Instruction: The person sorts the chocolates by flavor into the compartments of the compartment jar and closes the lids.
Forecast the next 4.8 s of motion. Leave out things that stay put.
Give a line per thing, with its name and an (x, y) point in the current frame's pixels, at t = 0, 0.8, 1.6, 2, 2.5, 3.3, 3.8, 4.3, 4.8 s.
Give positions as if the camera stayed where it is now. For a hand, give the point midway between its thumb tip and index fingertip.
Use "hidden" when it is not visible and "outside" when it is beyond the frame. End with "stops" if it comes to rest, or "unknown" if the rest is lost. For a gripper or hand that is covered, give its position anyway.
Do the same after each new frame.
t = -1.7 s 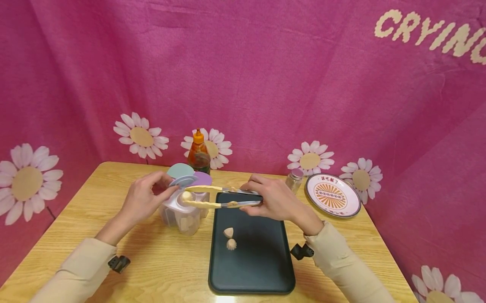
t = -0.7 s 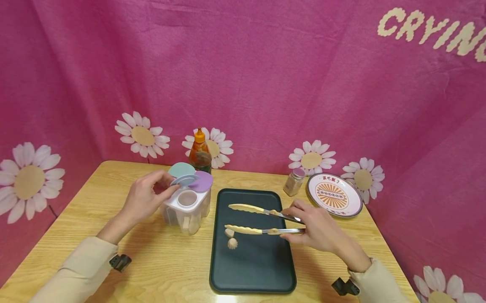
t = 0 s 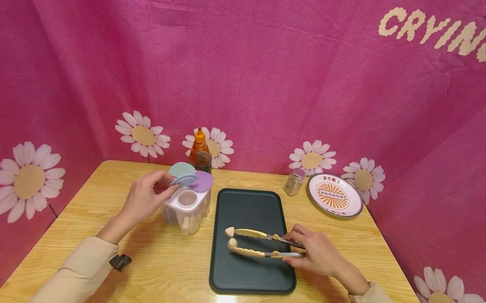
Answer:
metal tongs with yellow tips: (270, 246) (269, 250) (267, 226) (251, 206) (231, 197) (244, 203) (268, 221) (270, 236) (265, 236)
round cream chocolate: (232, 243) (232, 244) (226, 218) (207, 197) (189, 193) hidden hidden hidden hidden
right hand: (284, 246) (282, 249) (281, 228) (267, 209) (250, 199) (264, 204) (283, 221) (282, 235) (278, 236)

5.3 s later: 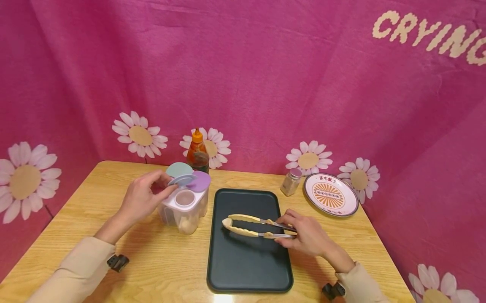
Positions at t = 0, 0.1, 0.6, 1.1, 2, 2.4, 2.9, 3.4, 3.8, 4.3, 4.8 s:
metal tongs with yellow tips: (264, 228) (266, 225) (261, 201) (237, 197) (237, 201) (259, 205) (283, 213) (307, 224) (313, 227) (323, 232) (323, 236)
heart-shaped cream chocolate: (228, 222) (228, 218) (219, 190) (195, 191) hidden hidden hidden hidden hidden hidden hidden
right hand: (278, 230) (279, 226) (276, 205) (255, 200) (256, 202) (276, 207) (297, 215) (316, 226) (323, 231) (333, 236) (332, 239)

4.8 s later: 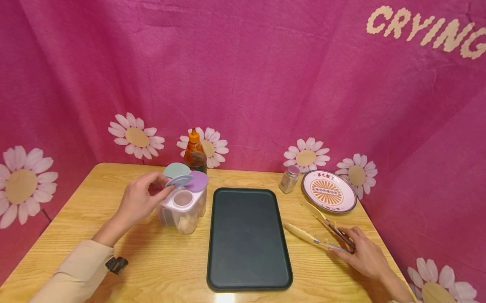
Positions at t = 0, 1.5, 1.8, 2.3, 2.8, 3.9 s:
light blue jar lid: (178, 180) (179, 182) (179, 182) (179, 182) (179, 187) (181, 198)
left hand: (178, 185) (177, 186) (177, 186) (177, 186) (177, 190) (182, 202)
right hand: (331, 236) (243, 198) (219, 190) (197, 183) (194, 187) (197, 203)

